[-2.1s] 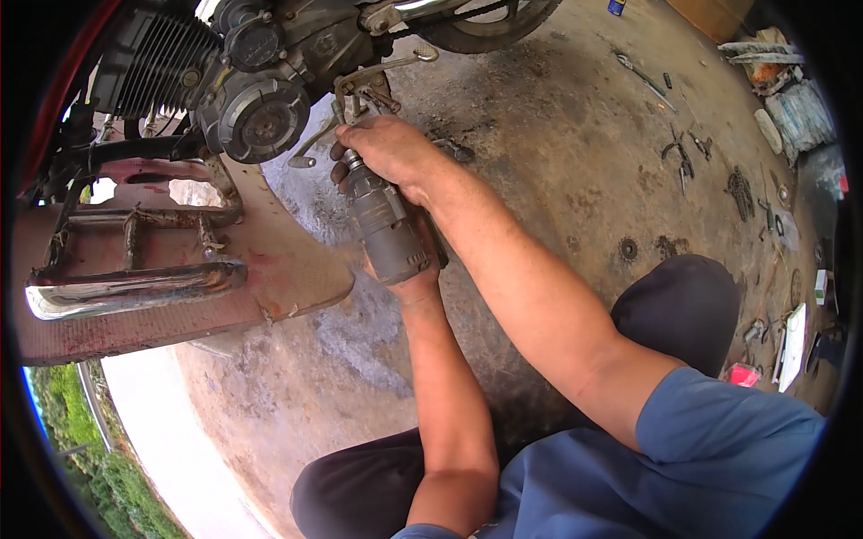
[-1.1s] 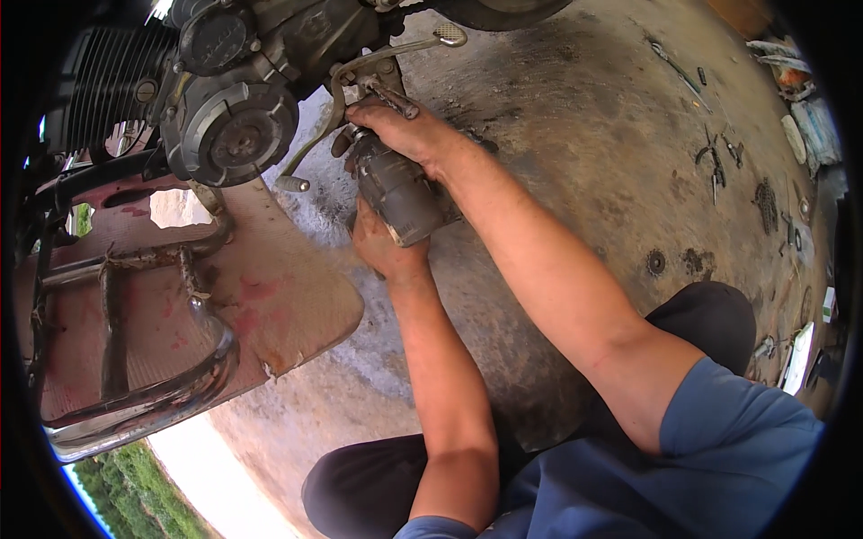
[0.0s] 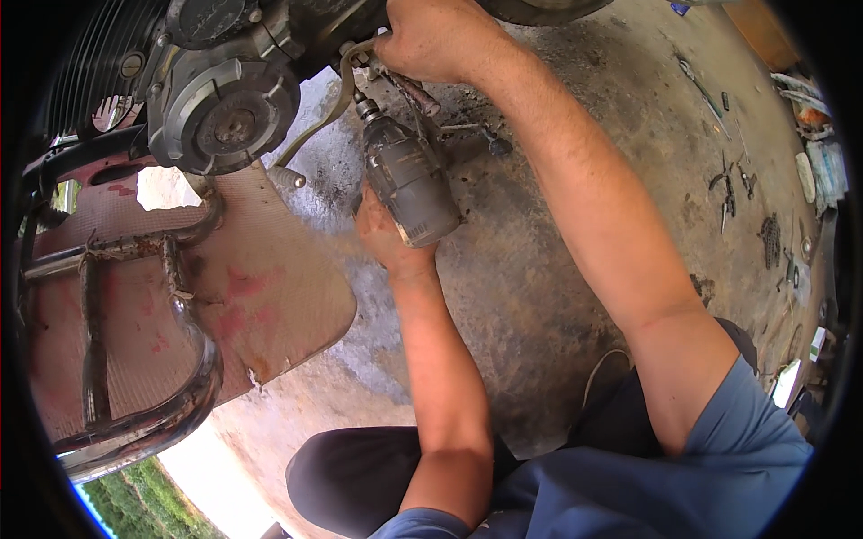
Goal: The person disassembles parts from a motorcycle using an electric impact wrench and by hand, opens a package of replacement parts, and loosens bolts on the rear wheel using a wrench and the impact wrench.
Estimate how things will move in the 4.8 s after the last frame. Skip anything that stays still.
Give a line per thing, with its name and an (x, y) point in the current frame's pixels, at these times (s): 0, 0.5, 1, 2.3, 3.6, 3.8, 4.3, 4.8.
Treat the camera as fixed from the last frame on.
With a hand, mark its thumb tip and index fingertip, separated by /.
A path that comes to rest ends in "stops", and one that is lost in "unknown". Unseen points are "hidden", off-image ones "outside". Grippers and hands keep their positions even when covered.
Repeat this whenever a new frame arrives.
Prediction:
cordless impact wrench: (407, 179) (415, 177) (407, 177) (398, 244) (365, 268) (292, 280) (188, 339) (230, 292)
left hand: (421, 174)/(396, 156) (406, 169)/(396, 152) (423, 168)/(405, 152) (420, 230)/(397, 209) (393, 259)/(365, 241) (332, 255)/(328, 258) (257, 276)/(235, 233) (291, 269)/(238, 219)
right hand: (388, 45)/(396, 42) (393, 41)/(410, 38) (399, 43)/(409, 39) (483, 111)/(468, 109) (378, 208)/(368, 201) (395, 204)/(383, 201) (376, 326)/(368, 326) (454, 289)/(424, 277)

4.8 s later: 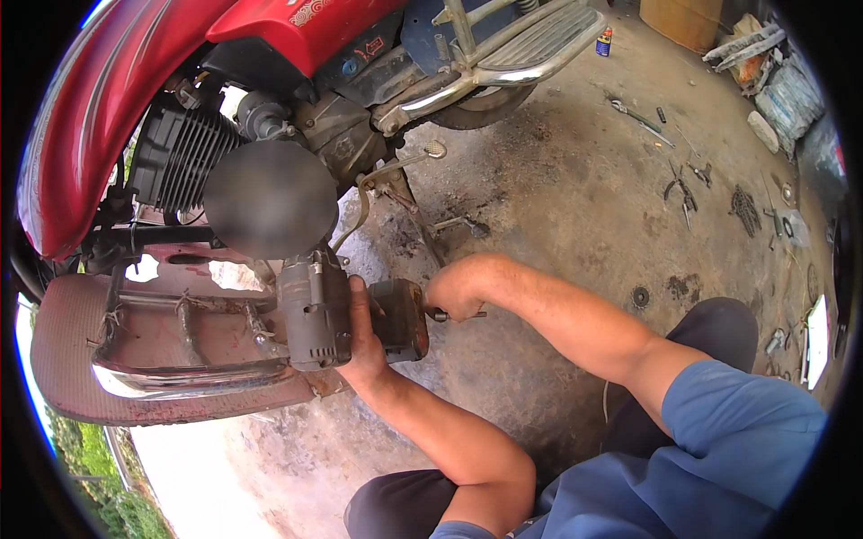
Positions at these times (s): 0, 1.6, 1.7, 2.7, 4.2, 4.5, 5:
cordless impact wrench: (317, 307) (321, 370) (327, 358) (500, 216) (592, 241) stops
slim silver socket: hidden hidden hidden (653, 265) (637, 283) (631, 252) (643, 279)
small dark bolt: hidden hidden hidden hidden (417, 318) (427, 313) (384, 338)
left hand: (355, 289)/(321, 269) (258, 332)/(276, 291) (272, 338)/(284, 292) (469, 232)/(470, 226) (422, 310)/(410, 311) (436, 306)/(431, 308) (395, 332)/(382, 338)
right hand: (460, 323)/(440, 322) (580, 75)/(573, 86) (599, 94)/(593, 103) (662, 250)/(654, 258) (627, 281)/(624, 280) (617, 260)/(613, 254) (639, 270)/(636, 272)

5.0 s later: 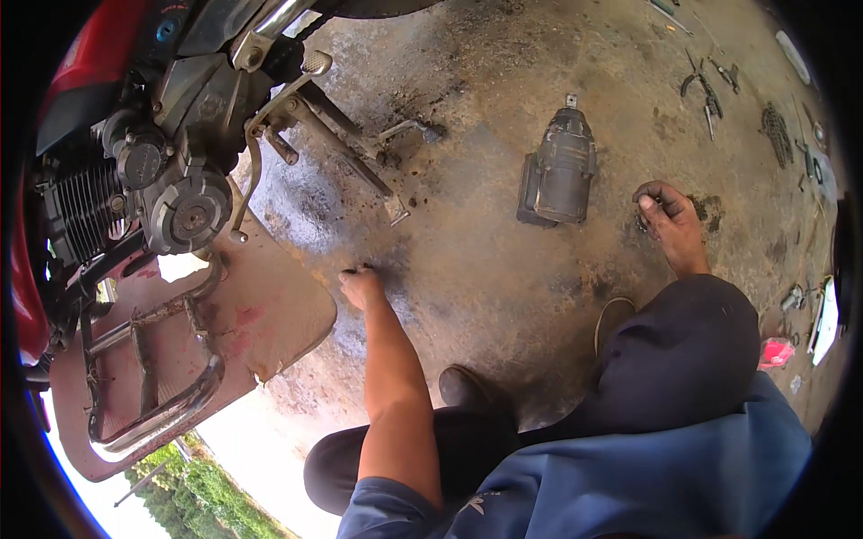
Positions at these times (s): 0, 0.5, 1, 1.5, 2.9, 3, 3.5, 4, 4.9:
cordless impact wrench: (564, 167) (564, 167) (564, 167) (574, 170) (534, 223) (494, 249) (240, 254) (190, 202) (177, 200)
slim silver socket: (650, 210) (619, 156) (618, 77) (560, 110) (597, 50) (556, 45) (228, 85) (182, 128) (163, 124)
small dark bolt: (356, 271) (491, 140) (448, 141) hidden hidden hidden hidden hidden hidden
left hand: (366, 264)/(355, 271) (472, 117)/(459, 114) (454, 148)/(443, 123) (578, 174)/(563, 152) (573, 185)/(563, 154) (563, 185)/(538, 146) (357, 162)/(306, 159) (276, 152)/(207, 184) (236, 149)/(202, 156)
right hand: (645, 198)/(641, 199) (589, 181)/(568, 110) (620, 61)/(598, 71) (545, 82)/(560, 111) outside outside (212, 94)/(241, 100) (180, 118)/(186, 126) (230, 72)/(234, 85)

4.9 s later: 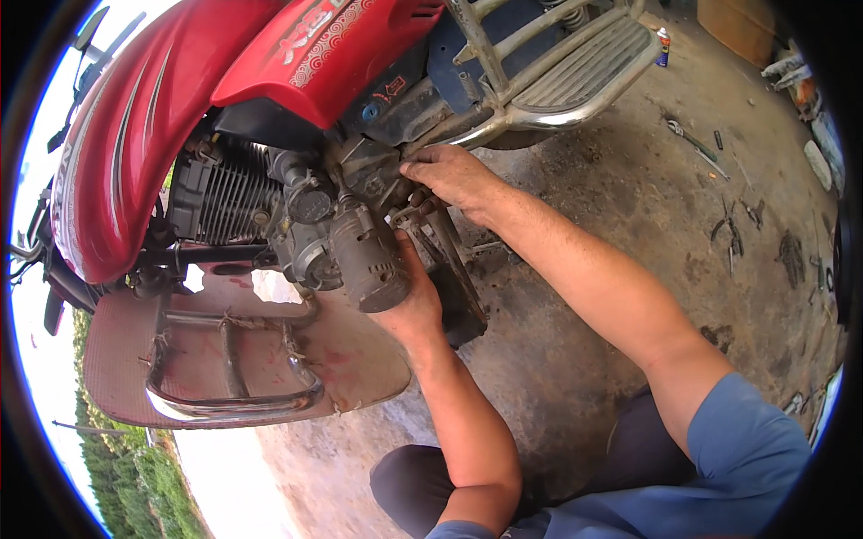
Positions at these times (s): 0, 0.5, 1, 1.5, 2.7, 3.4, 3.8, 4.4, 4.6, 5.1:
cordless impact wrench: (368, 256) (364, 267) (444, 301) (672, 330) hidden hidden hidden hidden hidden hidden
slim silver socket: (338, 181) (338, 184) (367, 176) (762, 285) (747, 287) stops
left hand: (403, 233)/(371, 225) (396, 238)/(388, 229) (460, 269)/(431, 255) (649, 328)/(650, 303) unknown
right hand: (401, 166)/(395, 175) (419, 157)/(414, 168) (359, 191)/(366, 218) (774, 263)/(767, 264) (799, 428)/(810, 370) unknown

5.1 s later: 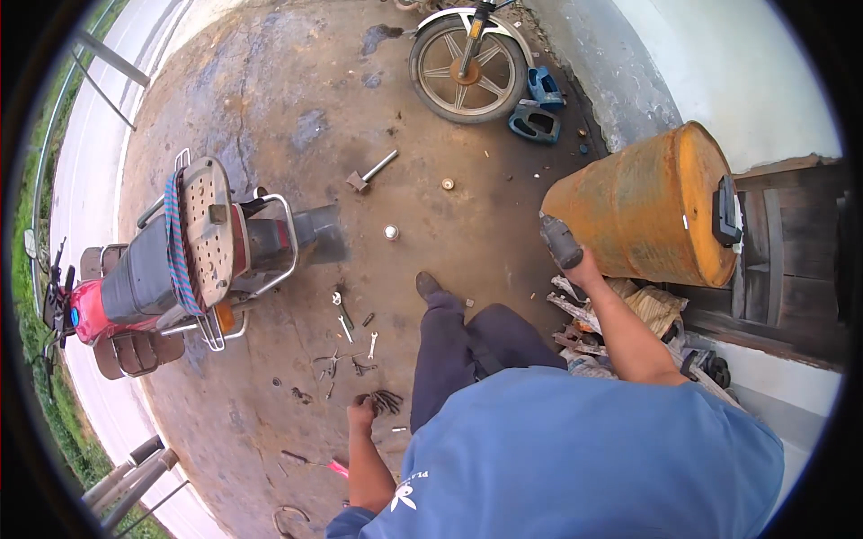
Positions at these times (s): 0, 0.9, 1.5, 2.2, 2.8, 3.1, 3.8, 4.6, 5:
cordless impact wrench: (561, 243) (456, 235) (397, 237) (374, 272) (387, 281) (387, 283) (378, 273) (347, 275) (325, 268)
blue lubricant spray can: (391, 233) (397, 243) (407, 384) stops
black deep socket: (368, 319) (368, 319) (368, 319) (368, 319) (372, 319) (377, 319) (369, 308) (321, 294) (295, 276)
silver open-end wrench: (372, 345) (372, 345) (372, 345) (372, 345) (372, 345) (372, 345) (372, 345) (376, 352) (321, 335)
left hand: (365, 398)/(366, 397) (409, 238)/(392, 248) (406, 383)/(408, 403) (382, 335)/(380, 345) (375, 313)/(368, 316) (381, 315)/(373, 317) (383, 335)/(388, 338) (388, 348)/(381, 358) (329, 336)/(326, 335)
right hand: (553, 261)/(555, 254) (457, 241)/(450, 232) (398, 250)/(384, 250) (383, 278)/(370, 284) (396, 281)/(385, 289) (397, 290)/(386, 298) (393, 281)/(381, 286) (351, 288)/(339, 286) (327, 281)/(324, 277)

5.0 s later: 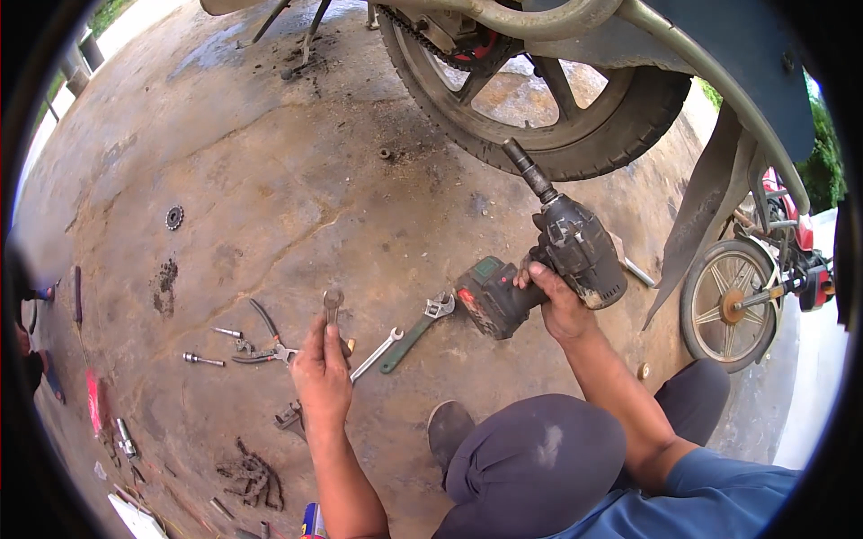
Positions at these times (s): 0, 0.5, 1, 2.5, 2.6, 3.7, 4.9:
cordless impact wrench: (577, 252) (593, 232) (579, 225) (547, 164) (548, 162) (560, 152) (561, 181)
black deep socket: (527, 168) (550, 146) (535, 148) (496, 88) (497, 86) (506, 81) hidden
silver open-end wrench: (332, 310) (432, 64) (433, 65) (452, 59) (452, 57) (456, 56) (499, 98)
left hand: (334, 332)/(330, 320) (417, 81)/(407, 86) (426, 80)/(414, 84) (431, 79)/(428, 80) (434, 76)/(428, 79) (436, 86)/(436, 81) (531, 108)/(525, 120)
right hand: (531, 268)/(529, 255) (548, 244)/(550, 229) (536, 239)/(535, 227) (502, 174)/(499, 170) (502, 174)/(499, 170) (514, 166)/(512, 166) (518, 194)/(512, 177)

